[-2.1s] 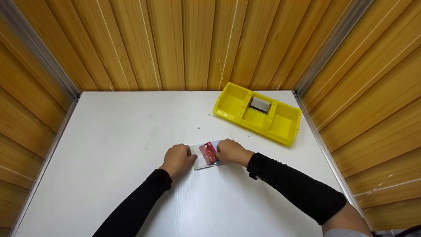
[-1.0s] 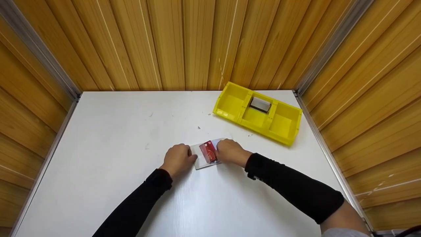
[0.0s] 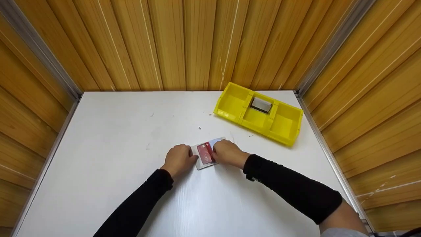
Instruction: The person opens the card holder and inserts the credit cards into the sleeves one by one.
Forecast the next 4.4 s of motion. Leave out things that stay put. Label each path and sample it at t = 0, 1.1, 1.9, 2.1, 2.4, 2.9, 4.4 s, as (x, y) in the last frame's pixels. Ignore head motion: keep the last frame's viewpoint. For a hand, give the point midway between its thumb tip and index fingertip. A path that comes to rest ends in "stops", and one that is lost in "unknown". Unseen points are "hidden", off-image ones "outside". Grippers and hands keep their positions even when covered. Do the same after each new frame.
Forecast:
left hand: (196, 161) (197, 160) (197, 157) (201, 153) (207, 153) (205, 152) (201, 152)

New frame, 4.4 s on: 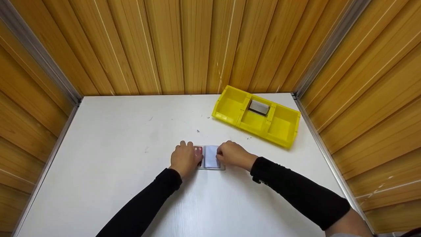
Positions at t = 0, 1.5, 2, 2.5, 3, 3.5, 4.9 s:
right hand: (222, 160) (221, 154) (220, 152) (222, 153) (221, 151) (221, 149) (219, 148)

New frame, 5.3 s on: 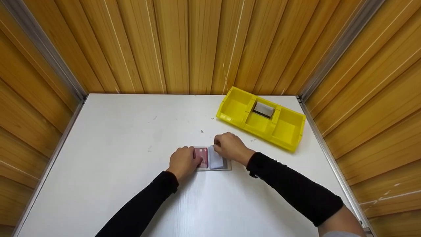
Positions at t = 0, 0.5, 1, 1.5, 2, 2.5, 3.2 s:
right hand: (218, 149) (212, 148) (210, 154) (207, 162) (216, 150) (231, 133) (257, 120)

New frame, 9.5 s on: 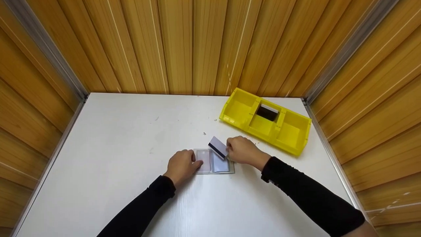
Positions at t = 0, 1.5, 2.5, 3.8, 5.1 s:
white card with black stripe: (218, 147) (217, 155) (214, 157) (209, 159) (207, 159)
right hand: (232, 152) (231, 161) (227, 164) (222, 167) (219, 168)

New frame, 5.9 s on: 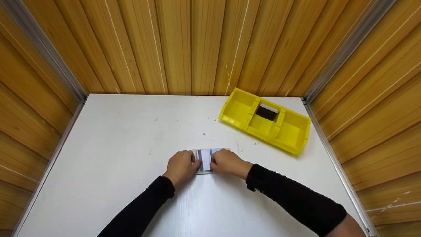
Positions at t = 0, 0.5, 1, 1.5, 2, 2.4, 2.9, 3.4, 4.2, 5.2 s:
left hand: (200, 165) (200, 165) (200, 165) (205, 163) (209, 161) (208, 161) (206, 162) (199, 165) stops
right hand: (218, 168) (218, 170) (218, 169) (222, 167) (226, 162) (226, 164) (228, 163) (227, 157) stops

